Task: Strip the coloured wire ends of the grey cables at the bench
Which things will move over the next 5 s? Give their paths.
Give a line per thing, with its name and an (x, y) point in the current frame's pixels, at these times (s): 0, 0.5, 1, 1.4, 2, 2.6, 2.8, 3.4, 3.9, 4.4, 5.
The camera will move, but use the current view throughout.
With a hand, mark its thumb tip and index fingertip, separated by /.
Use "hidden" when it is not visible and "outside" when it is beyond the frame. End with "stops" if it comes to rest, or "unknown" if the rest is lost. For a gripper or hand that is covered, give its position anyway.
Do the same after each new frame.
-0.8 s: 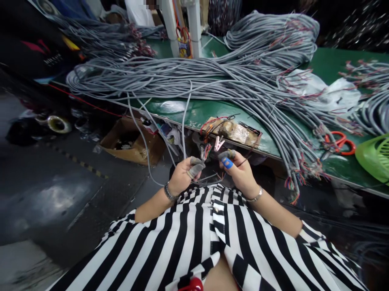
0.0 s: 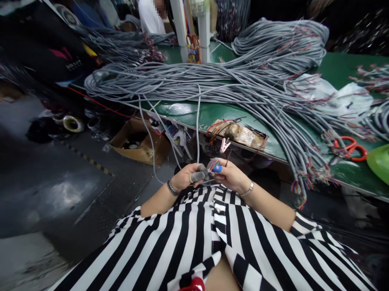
grey cable with coloured wire ends: (205, 172) (209, 180) (212, 178) (211, 173) (210, 177) (209, 179) (205, 178) (196, 168) (200, 179) (210, 176) (210, 166)
left hand: (204, 175)/(205, 177) (209, 184)/(211, 181) (211, 178)/(210, 178) (209, 174)/(209, 171) (209, 176)/(209, 174) (209, 181)/(207, 178) (207, 179)/(205, 177) (193, 171)/(195, 168) (197, 180)/(199, 180) (211, 178)/(206, 178) (209, 168)/(208, 166)
right hand: (213, 167)/(212, 168) (215, 165)/(223, 168) (223, 173)/(224, 168) (225, 182)/(219, 184) (216, 174)/(218, 171) (214, 176)/(218, 178) (208, 178)/(215, 175) (208, 173)/(206, 155) (207, 180)/(205, 178) (213, 177)/(220, 177) (231, 160)/(231, 165)

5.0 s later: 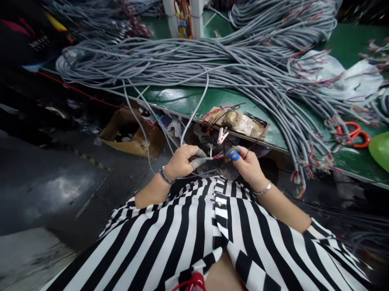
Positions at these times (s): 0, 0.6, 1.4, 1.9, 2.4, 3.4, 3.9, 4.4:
right hand: (229, 153)/(229, 157) (216, 166)/(217, 163) (232, 153)/(230, 153) (219, 166)/(221, 165) (225, 157)/(227, 158) (221, 162)/(218, 161) (217, 155)/(218, 158) (211, 164)/(213, 145)

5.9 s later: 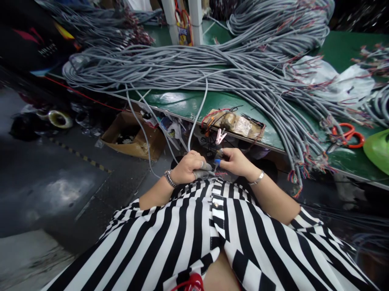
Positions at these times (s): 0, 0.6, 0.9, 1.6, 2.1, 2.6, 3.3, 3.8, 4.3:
grey cable with coloured wire ends: (210, 172) (204, 165) (207, 169) (210, 141) (211, 143) (212, 144) (208, 160) (200, 166) hidden
left hand: (209, 175)/(209, 172) (202, 168)/(203, 167) (205, 171)/(206, 169) (210, 143)/(211, 140) (212, 145)/(212, 142) (214, 146)/(212, 145) (208, 161)/(208, 159) (198, 167)/(200, 166) unknown
right hand: (218, 162)/(220, 163) (212, 165)/(206, 163) (212, 163)/(214, 167) (227, 128)/(226, 140) (228, 129)/(222, 141) (224, 128)/(220, 139) (230, 133)/(221, 144) (228, 137)/(220, 148) (228, 142)/(223, 151)

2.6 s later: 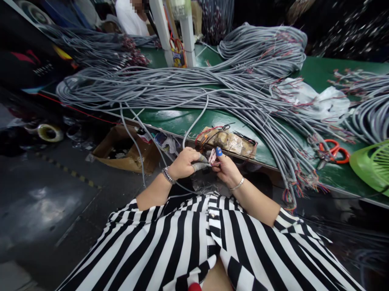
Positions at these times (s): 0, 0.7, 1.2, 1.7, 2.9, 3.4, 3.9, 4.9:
grey cable with coloured wire ends: (206, 164) (202, 181) (193, 190) hidden (149, 180) (150, 188) (150, 195) (157, 190)
left hand: (208, 167)/(206, 164) (202, 183)/(202, 180) (192, 191)/(193, 189) unknown
right hand: (217, 148)/(214, 158) (223, 152)/(215, 163) (221, 157)/(214, 166) (222, 162)/(217, 170) (245, 154)/(234, 150) (233, 153)/(226, 152) (230, 162)/(225, 154) (227, 179)/(224, 177)

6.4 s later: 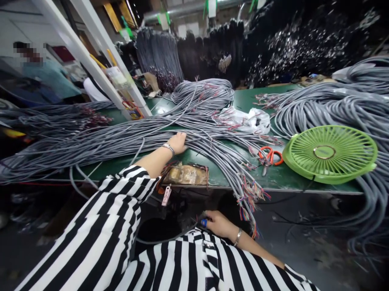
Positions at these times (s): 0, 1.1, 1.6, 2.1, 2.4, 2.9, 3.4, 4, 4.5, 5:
grey cable with coloured wire ends: (136, 155) (96, 190) (151, 241) (161, 225) (161, 221) (165, 225) (163, 227) (171, 242) (168, 234) (170, 238)
left hand: (185, 147)/(185, 138) (84, 201)/(89, 206) (100, 258)/(117, 241) (146, 234)/(150, 234) (140, 233)/(146, 237) (142, 241)/(145, 243) (142, 242)/(142, 246) (148, 262)/(155, 255) (149, 247)/(154, 244) (155, 249)/(157, 248)
right hand: (204, 223)/(201, 223) (173, 238)/(170, 225) (155, 233)/(163, 232) (156, 257)/(159, 251) (153, 233)/(153, 221) (151, 230)/(158, 229) (146, 243)/(148, 225) (158, 229)/(171, 231) (161, 235)/(170, 250) (159, 248)/(158, 246)

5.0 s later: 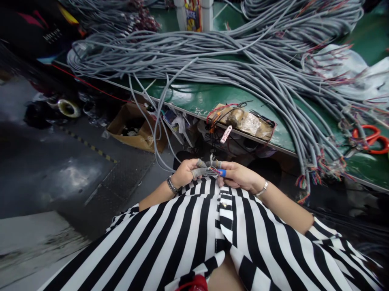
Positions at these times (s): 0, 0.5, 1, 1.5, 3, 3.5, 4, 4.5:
grey cable with coloured wire ends: (207, 170) (208, 171) (206, 166) (210, 177) (217, 141) (218, 144) (213, 153) (210, 150)
left hand: (208, 171)/(205, 171) (210, 174)/(208, 174) (204, 167)/(203, 169) (209, 180)/(209, 180) (217, 142)/(216, 141) (220, 145)/(216, 147) (213, 155)/(211, 156) (210, 152)/(209, 152)
right hand: (216, 172)/(209, 170) (216, 166)/(216, 167) (222, 169)/(214, 158) (220, 156)/(227, 164) (233, 125)/(224, 139) (231, 124)/(222, 136) (236, 127)/(225, 139) (229, 127)/(225, 136)

